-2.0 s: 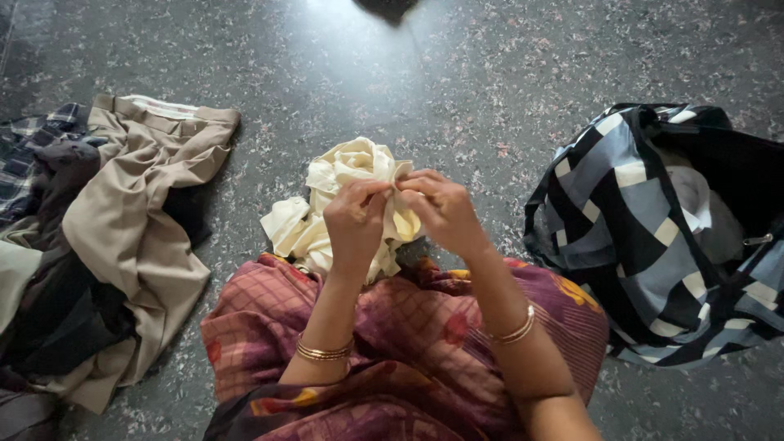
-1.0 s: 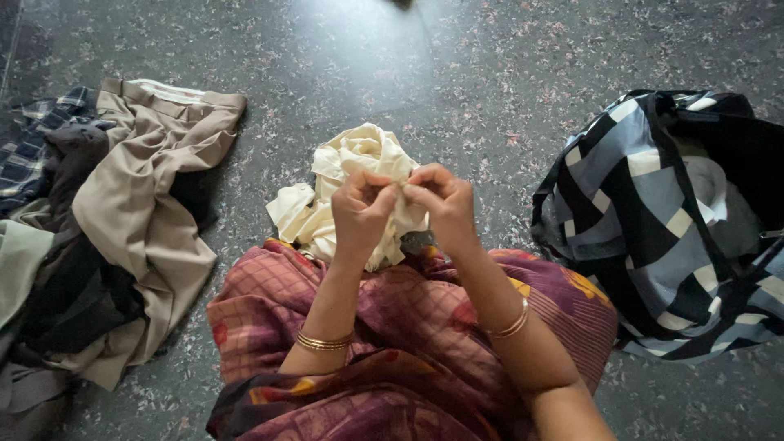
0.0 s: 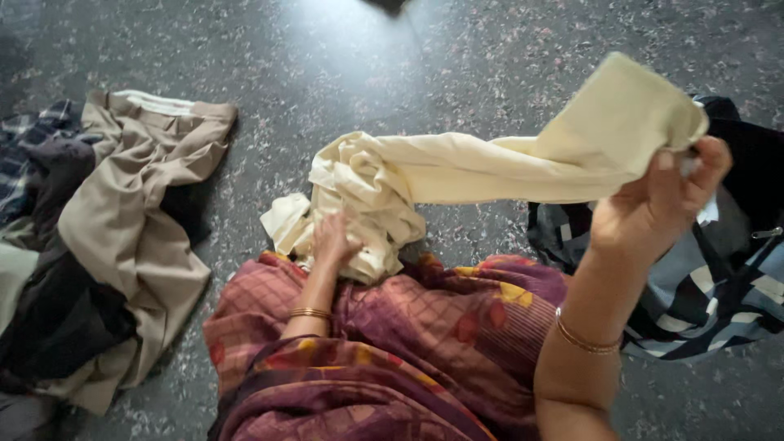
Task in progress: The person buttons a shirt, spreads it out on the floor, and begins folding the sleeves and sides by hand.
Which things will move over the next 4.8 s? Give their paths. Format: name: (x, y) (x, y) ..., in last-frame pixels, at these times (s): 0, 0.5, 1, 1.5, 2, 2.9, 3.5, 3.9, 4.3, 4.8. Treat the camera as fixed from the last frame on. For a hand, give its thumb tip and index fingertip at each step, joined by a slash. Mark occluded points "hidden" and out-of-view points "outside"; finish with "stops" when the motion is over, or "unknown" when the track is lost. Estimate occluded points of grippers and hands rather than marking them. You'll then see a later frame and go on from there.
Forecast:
cream button-up shirt: (374, 196) (387, 212) (395, 213) (412, 212) (476, 220) (431, 174) (461, 176) (402, 181) (403, 116) (391, 115)
left hand: (360, 241)/(340, 210) (418, 303)/(427, 297) (349, 194)/(325, 185) (424, 221)/(437, 206) (415, 221)/(412, 186) (321, 149)/(291, 36) (327, 156)/(322, 138) (156, 58)/(166, 68) unknown
right hand: (656, 151)/(691, 146) (441, 200)/(445, 169) (404, 248)/(400, 246) (439, 203)/(440, 166) (518, 213)/(534, 191) (543, 83)/(521, 58) outside (558, 116)/(555, 92) outside outside

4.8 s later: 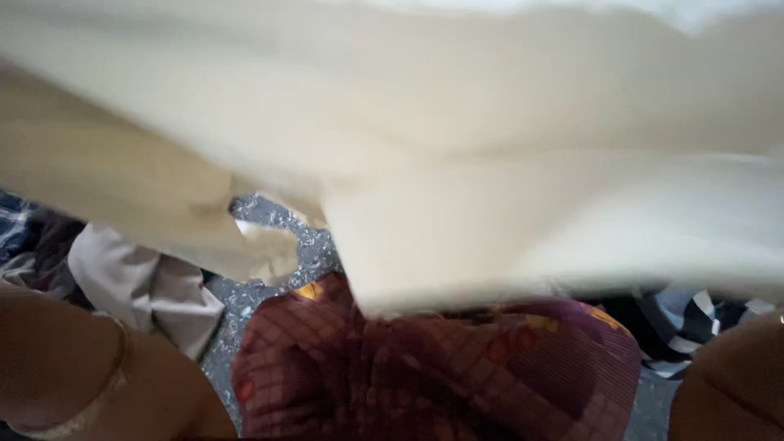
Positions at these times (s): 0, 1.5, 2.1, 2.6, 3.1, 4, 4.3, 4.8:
cream button-up shirt: (416, 141) (393, 159) (360, 175) (348, 181) (328, 165) (419, 174) (408, 162) (398, 164)
left hand: (111, 53)/(87, 51) (302, 229)/(298, 237) (266, 195)/(264, 195) (281, 181)/(283, 182) (283, 183)/(283, 185) (316, 198)/(311, 193) (314, 196)/(308, 191) (322, 199)/(316, 199)
right hand: outside (311, 179)/(306, 164) (295, 205)/(280, 193) (380, 106)/(385, 89) (356, 65)/(349, 39) (472, 158)/(476, 143) (353, 127)/(347, 126) (318, 122)/(318, 126)

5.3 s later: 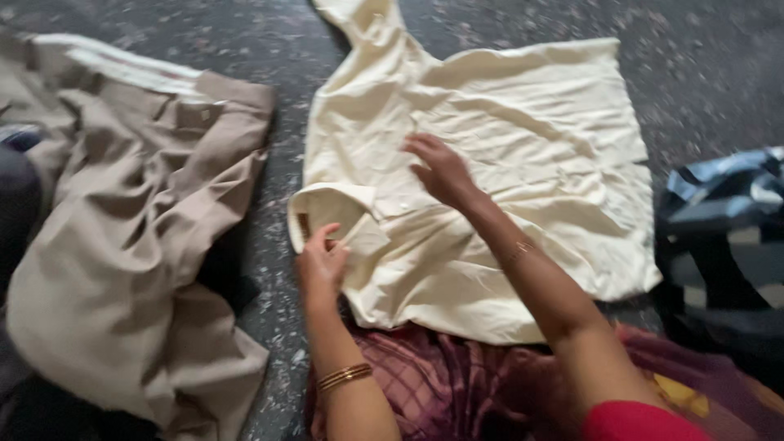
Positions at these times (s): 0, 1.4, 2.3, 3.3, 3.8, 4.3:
cream button-up shirt: (478, 196) (472, 190) (446, 170) (458, 186) (504, 239) (516, 239)
left hand: (343, 248)/(331, 226) (303, 227)/(287, 210) (284, 214)/(252, 196) (449, 322)/(447, 319) (348, 399)/(343, 395) (392, 394)/(367, 369)
right hand: (415, 169)/(407, 151) (666, 170)/(670, 172) (319, 158)/(316, 120) (624, 286)/(620, 285) (603, 323)/(600, 305) (562, 337)/(562, 322)

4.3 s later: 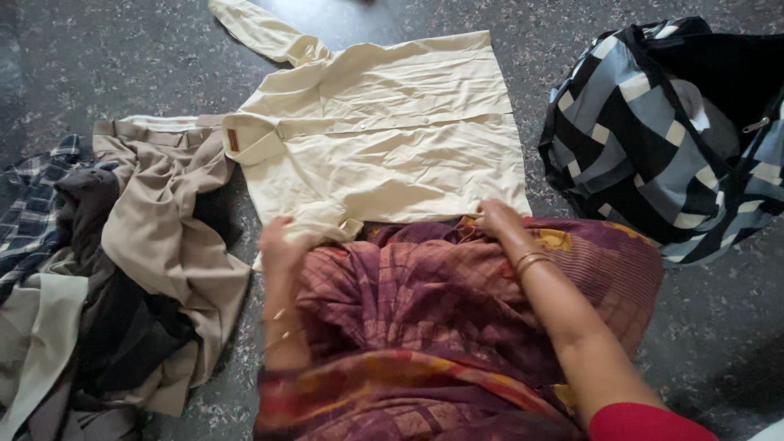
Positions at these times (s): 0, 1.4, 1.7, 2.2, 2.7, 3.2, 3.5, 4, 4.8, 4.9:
cream button-up shirt: (380, 129) (366, 121) (366, 128) (357, 129) (363, 135) (358, 135) (366, 139) (356, 132) (373, 139) (376, 140)
left hand: (308, 233)/(288, 217) (280, 177)/(266, 167) (344, 156)/(334, 143) (340, 165)/(332, 161) (360, 172)/(355, 165) (347, 151)/(337, 153) (345, 149)/(338, 153) (327, 140)/(318, 130) (315, 151)/(301, 143) (316, 151)/(303, 143)
right hand: (478, 219)/(479, 210) (472, 174)/(472, 170) (390, 143)/(388, 127) (323, 108)/(320, 102) (264, 121)/(259, 114) (317, 84)/(308, 62) (322, 70)/(320, 67) (358, 126)/(362, 106) (418, 86)/(426, 75) (381, 91)/(389, 76)

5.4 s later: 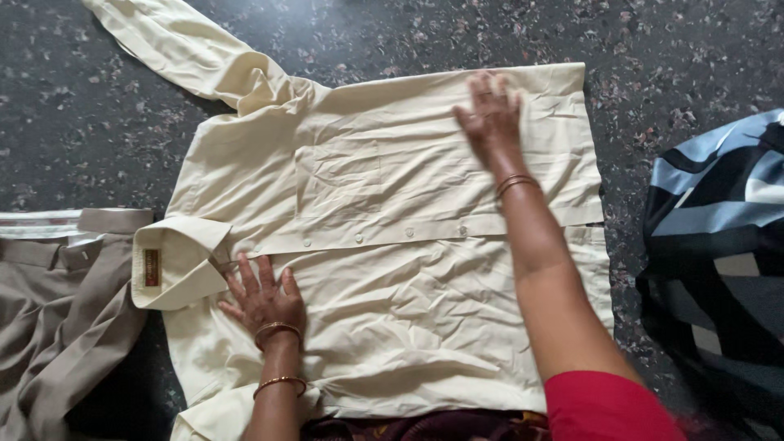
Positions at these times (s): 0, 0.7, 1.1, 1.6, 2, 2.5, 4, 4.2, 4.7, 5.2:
cream button-up shirt: (386, 239) (384, 242) (377, 242) (383, 238) (373, 239) (366, 202) (352, 238) (348, 290) (314, 356) (295, 418)
left hand: (289, 272)/(264, 254) (287, 270)/(260, 253) (282, 269)/(254, 252) (285, 261)/(257, 246) (282, 258)/(254, 241) (283, 228)/(254, 214) (285, 394)/(273, 376) (329, 440)/(333, 419) (339, 429)/(343, 414) (338, 424)/(341, 422)
right hand: (453, 106)/(471, 77) (459, 167)/(479, 135) (540, 158)/(566, 131) (437, 266)/(451, 228) (476, 275)/(497, 237) (471, 191)/(487, 156) (482, 376)/(484, 333) (401, 440)/(388, 397) outside outside

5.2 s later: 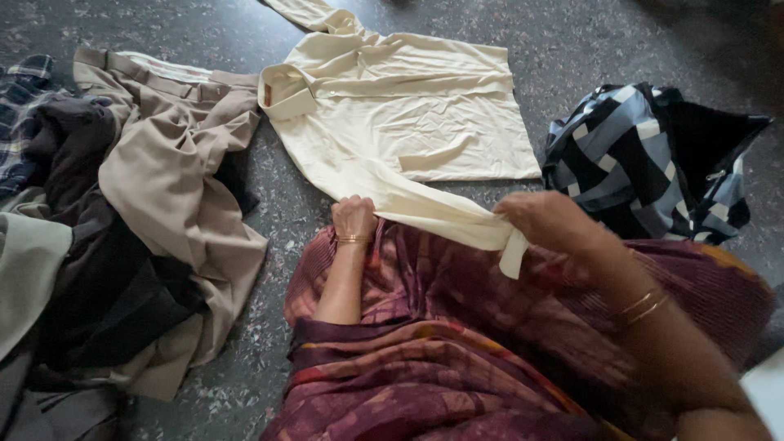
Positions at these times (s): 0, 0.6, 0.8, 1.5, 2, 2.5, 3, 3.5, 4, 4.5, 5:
cream button-up shirt: (394, 108) (400, 112) (406, 111) (400, 124) (406, 137) (405, 122) (390, 137) (393, 142) (408, 146) stops
left hand: (369, 209)/(370, 210) (346, 230)/(347, 233) (342, 222)/(340, 225) (364, 196)/(365, 196) (365, 186)/(370, 188) (327, 159)/(325, 154) (307, 163)/(287, 147) (304, 167)/(279, 148) (293, 170)/(260, 146) (290, 170)/(264, 149) (294, 174)/(261, 161)
right hand: (507, 216)/(499, 211) (454, 162)/(445, 161) (448, 171)/(440, 168) (370, 89)/(366, 89) (351, 39)/(353, 34) (328, 113)/(330, 93) (327, 147)/(323, 134) (471, 114)/(480, 102) (542, 192)/(551, 187) (428, 132)/(435, 115) (415, 111)/(419, 96)

